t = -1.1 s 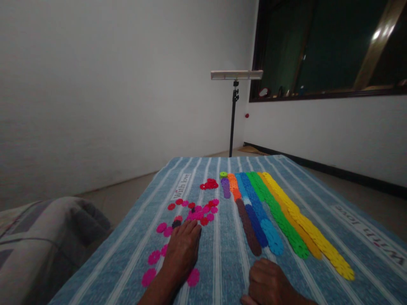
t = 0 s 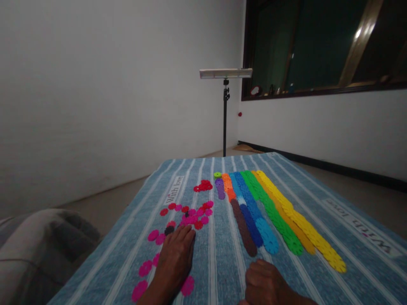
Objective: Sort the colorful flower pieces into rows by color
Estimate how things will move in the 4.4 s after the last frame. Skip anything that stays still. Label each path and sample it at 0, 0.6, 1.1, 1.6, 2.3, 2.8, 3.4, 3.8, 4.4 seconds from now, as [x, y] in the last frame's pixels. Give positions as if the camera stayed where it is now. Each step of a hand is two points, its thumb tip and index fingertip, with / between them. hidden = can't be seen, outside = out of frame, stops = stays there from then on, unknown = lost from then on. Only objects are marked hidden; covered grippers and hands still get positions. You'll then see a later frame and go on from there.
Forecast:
left hand: [189, 240]/[196, 234] [190, 240]/[196, 234] [190, 241]/[196, 234] [190, 241]/[196, 234] [190, 241]/[196, 236] [187, 238]/[191, 240] [195, 231]/[194, 235] [204, 232]/[200, 236] [197, 227]/[191, 226]
right hand: outside/[256, 302] [236, 297]/[255, 302] [235, 299]/[256, 304] [237, 297]/[256, 304] [240, 297]/outside [246, 299]/outside stops

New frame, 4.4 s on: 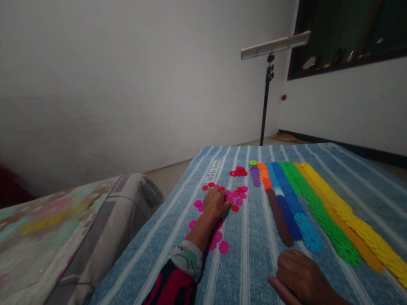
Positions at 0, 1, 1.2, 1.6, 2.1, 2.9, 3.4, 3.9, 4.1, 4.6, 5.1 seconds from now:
pink flower piece: hidden hidden hidden hidden hidden hidden [230, 189] [243, 192] [249, 194] [254, 187] [256, 182]
left hand: [231, 201]/[225, 200] [228, 202]/[227, 204] [228, 203]/[228, 202] [228, 202]/[228, 203] [223, 194]/[224, 193] [225, 196]/[226, 193] [225, 195]/[227, 191] unknown
right hand: [276, 270]/[284, 288] [276, 272]/[284, 289] [276, 272]/[284, 288] [275, 272]/[284, 289] [275, 270]/[284, 288] [274, 269]/[283, 287] [275, 270]/[282, 287] [274, 269]/[282, 286] [273, 269]/[282, 286] [270, 271]/[280, 283] [268, 269]/[279, 281]

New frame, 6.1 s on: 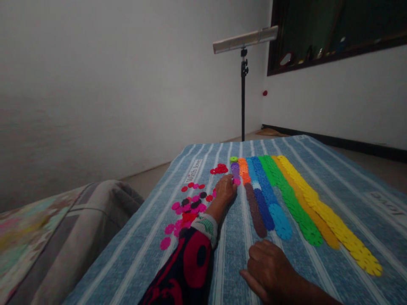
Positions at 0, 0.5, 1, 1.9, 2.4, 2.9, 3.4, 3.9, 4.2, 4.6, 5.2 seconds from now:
pink flower piece: hidden hidden hidden [214, 193] [217, 191] [222, 191] [221, 192] [235, 184] stops
left hand: [234, 184]/[233, 177] [220, 183]/[222, 179] [211, 194]/[213, 194] [212, 196]/[213, 198] [216, 194]/[218, 196] [220, 196]/[222, 195] [222, 196]/[221, 196] [234, 186]/[234, 187] [236, 184]/[238, 183] [222, 183]/[225, 180] [205, 196]/[209, 196]

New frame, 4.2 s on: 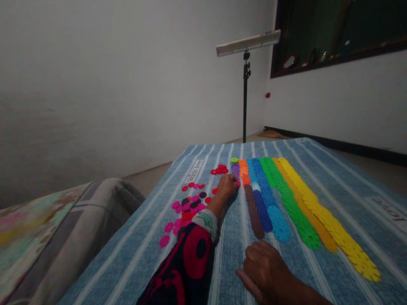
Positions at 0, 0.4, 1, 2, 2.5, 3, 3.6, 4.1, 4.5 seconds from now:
pink flower piece: [224, 186] [224, 186] [224, 186] [224, 186] [224, 186] [226, 187] [228, 187] [237, 184] [237, 187]
left hand: [235, 185]/[238, 184] [222, 183]/[225, 181] [204, 196]/[208, 196] [214, 194]/[214, 196] [222, 188]/[225, 187] unknown

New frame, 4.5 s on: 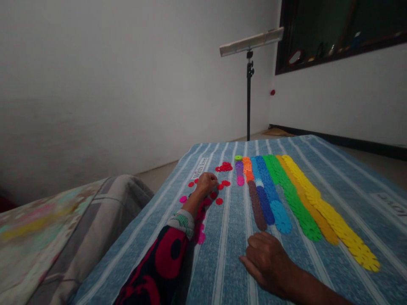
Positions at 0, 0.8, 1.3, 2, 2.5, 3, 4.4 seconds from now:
red flower piece: [226, 183] [226, 183] [226, 183] [228, 183] [226, 181] hidden [224, 173]
left hand: [215, 183]/[218, 183] [218, 190]/[217, 189] [223, 182]/[222, 183] [228, 186]/[227, 185] [227, 182]/[224, 182] unknown
right hand: [245, 253]/[250, 265] [244, 254]/[250, 265] [245, 253]/[251, 265] [245, 252]/[251, 265] [244, 250]/[251, 264] [236, 251]/[252, 261] [244, 253]/[250, 265]

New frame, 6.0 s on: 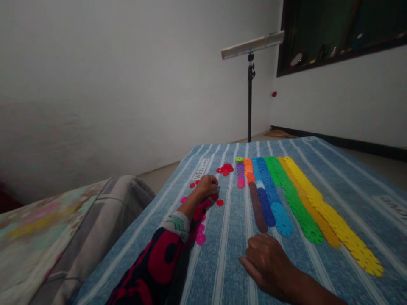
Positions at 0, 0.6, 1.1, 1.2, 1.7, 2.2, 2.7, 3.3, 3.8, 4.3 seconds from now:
pink flower piece: hidden hidden hidden hidden [211, 203] [211, 204] [210, 202] [237, 185] [239, 185] [242, 187]

